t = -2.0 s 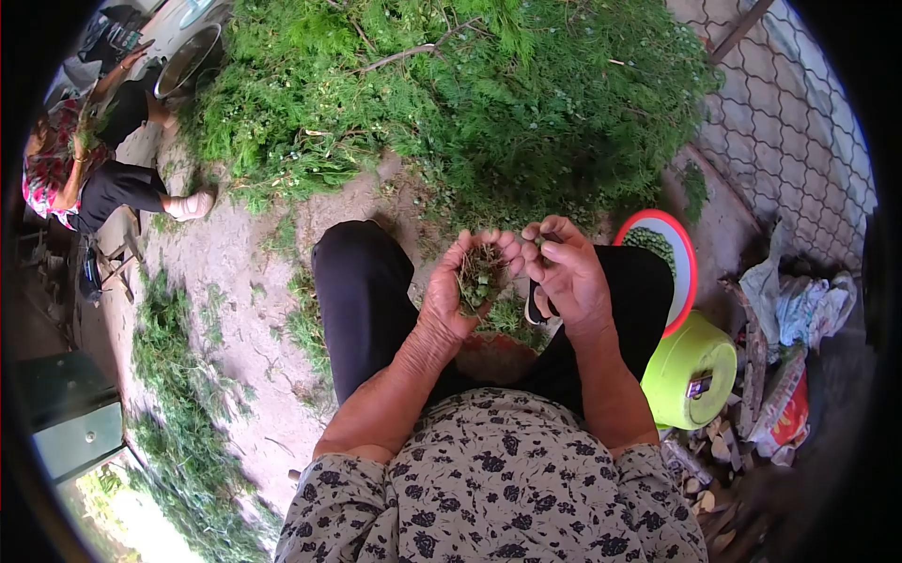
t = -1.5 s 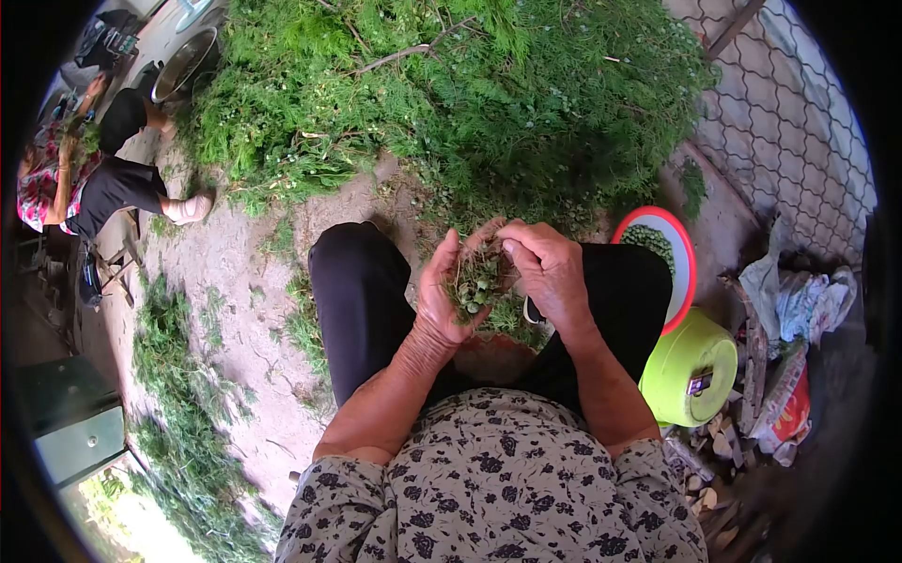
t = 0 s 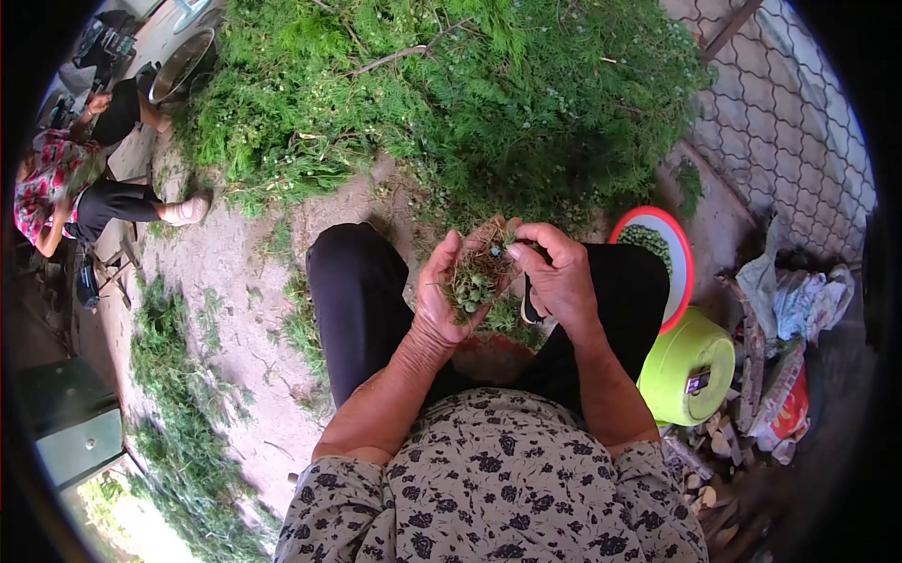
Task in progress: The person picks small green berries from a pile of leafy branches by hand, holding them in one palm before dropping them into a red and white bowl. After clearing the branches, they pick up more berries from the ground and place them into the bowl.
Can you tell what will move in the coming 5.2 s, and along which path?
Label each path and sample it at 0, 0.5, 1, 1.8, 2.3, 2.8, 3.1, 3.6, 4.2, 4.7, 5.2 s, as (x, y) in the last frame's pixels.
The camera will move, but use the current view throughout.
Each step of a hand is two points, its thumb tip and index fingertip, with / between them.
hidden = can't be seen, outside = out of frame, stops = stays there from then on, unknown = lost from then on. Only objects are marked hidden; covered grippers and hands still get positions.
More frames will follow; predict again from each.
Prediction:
left hand: (449, 230)/(499, 222) (466, 240)/(484, 241) (480, 250)/(485, 248) (479, 252)/(486, 245) (478, 251)/(485, 250) (451, 231)/(488, 228) (446, 226)/(491, 218) (439, 223)/(486, 211) (462, 225)/(514, 220) (469, 235)/(511, 232) (456, 229)/(505, 222)
right hand: (513, 253)/(518, 237) (511, 256)/(510, 233) (503, 259)/(498, 239) (508, 255)/(508, 238) (508, 250)/(506, 237) (542, 241)/(535, 223) (493, 268)/(491, 250) (614, 229)/(606, 208) (558, 257)/(558, 244) (527, 245)/(528, 238) (513, 257)/(515, 238)

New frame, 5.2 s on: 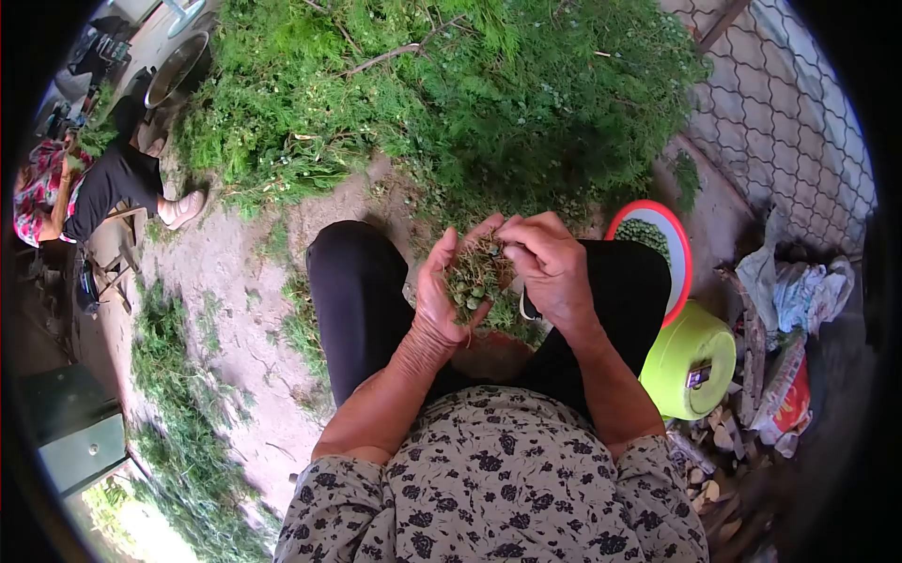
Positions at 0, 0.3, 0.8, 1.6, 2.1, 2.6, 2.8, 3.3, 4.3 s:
right hand: (507, 252)/(509, 233) (501, 253)/(500, 237) (487, 291)/(480, 275) (491, 256)/(488, 234) (506, 257)/(504, 238) (527, 256)/(524, 239) (490, 282)/(494, 257) (570, 254)/(561, 241) (495, 291)/(499, 276)

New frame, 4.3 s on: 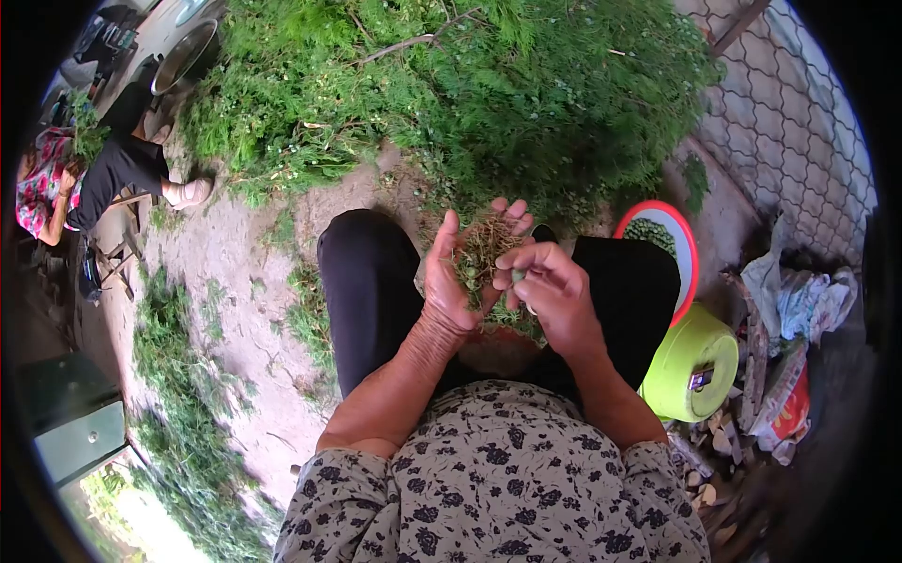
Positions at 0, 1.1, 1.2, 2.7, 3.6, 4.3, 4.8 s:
left hand: (448, 209)/(506, 201) (455, 213)/(513, 207) (457, 213)/(515, 207) (467, 215)/(516, 212) (457, 210)/(505, 205) (456, 212)/(515, 203) (445, 209)/(506, 198)
right hand: (510, 287)/(515, 271) (492, 286)/(481, 274) (492, 288)/(484, 277) (522, 255)/(523, 232) (567, 226)/(557, 216) (486, 271)/(481, 257) (502, 279)/(501, 257)

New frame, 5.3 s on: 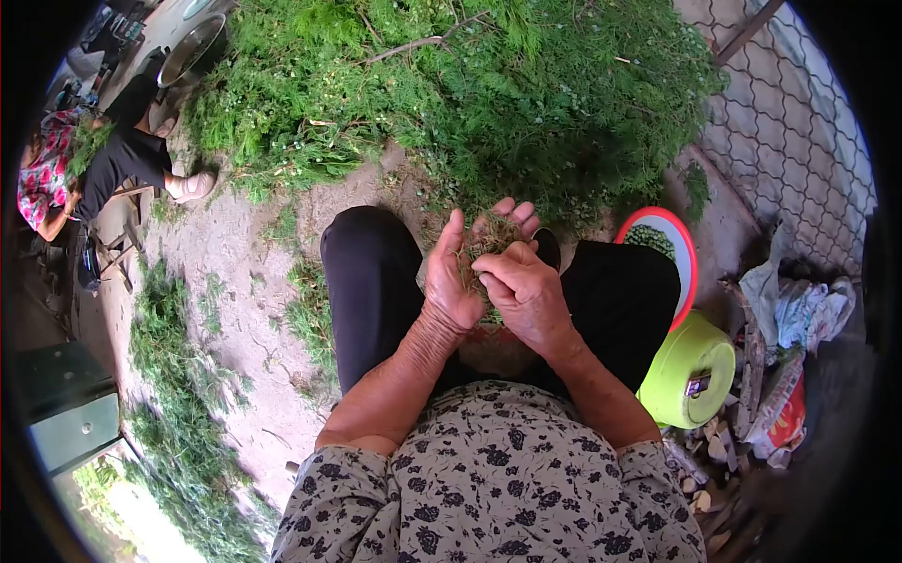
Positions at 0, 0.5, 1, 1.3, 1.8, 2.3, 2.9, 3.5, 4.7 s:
clump of twigs with green berries: (486, 246) (492, 251) (438, 246) (269, 277) hidden hidden hidden hidden hidden
left hand: (453, 208)/(513, 201) (460, 208)/(512, 203) (411, 206)/(430, 206) (220, 233)/(233, 230) (228, 290)/(226, 260) (416, 105)/(412, 93) (393, 211)/(398, 215) (396, 217)/(406, 219) (379, 192)/(380, 193)
right hand: (489, 274)/(482, 262) (542, 243)/(528, 242) (713, 270)/(709, 264) (703, 280)/(706, 276) (640, 181)/(644, 168) (467, 251)/(462, 234) (465, 198)/(456, 182) (451, 171)/(448, 165) (385, 194)/(378, 179)

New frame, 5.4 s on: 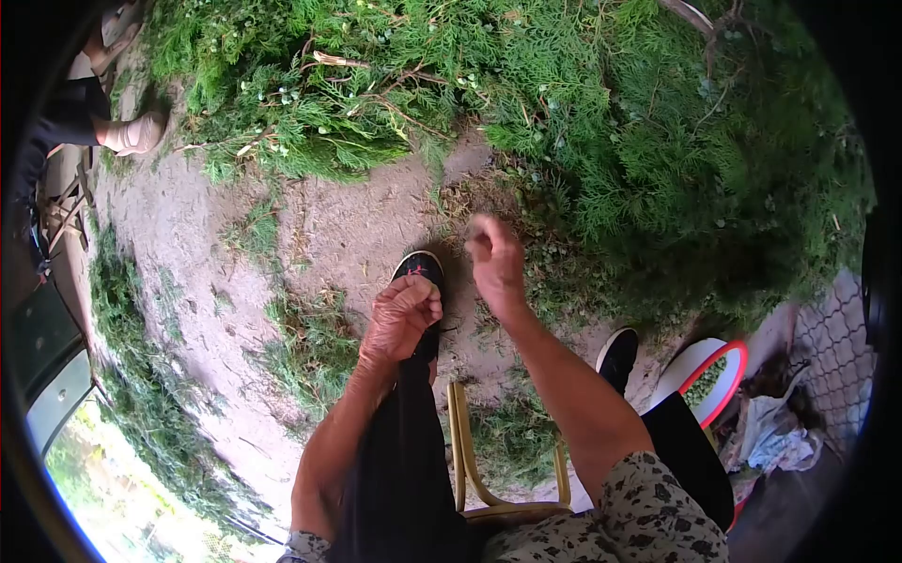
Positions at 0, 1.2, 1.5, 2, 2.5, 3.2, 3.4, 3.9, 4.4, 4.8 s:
handful of small green berries: hidden hidden hidden hidden hidden hidden (414, 310) (398, 307) (401, 305) (396, 293)
left hand: (418, 284)/(422, 289) (413, 288)/(420, 280) (414, 275)/(425, 267) (419, 284)/(426, 274) (417, 292)/(429, 292) (414, 295)/(427, 295) (406, 287)/(426, 289) (384, 283)/(409, 282) (388, 284)/(408, 283) (375, 269)/(396, 263)
right hand: (463, 239)/(468, 224) (476, 202)/(463, 191) (440, 250)/(439, 232) (430, 271)/(423, 250) (431, 289)/(426, 280) (476, 245)/(468, 230) (456, 270)/(461, 254) (457, 228)/(453, 214) (494, 190)/(491, 181) (442, 266)/(442, 253)

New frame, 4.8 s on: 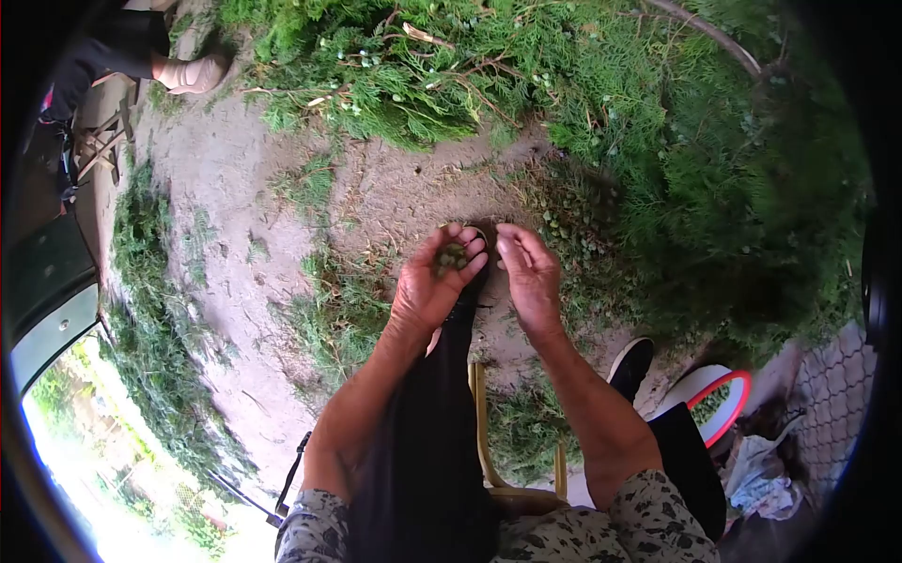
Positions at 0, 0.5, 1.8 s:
left hand: (435, 232)/(455, 230) (652, 474)/(664, 439) (241, 433)/(248, 409)
right hand: (500, 239)/(500, 228) (646, 302)/(573, 311) (729, 444)/(747, 446)

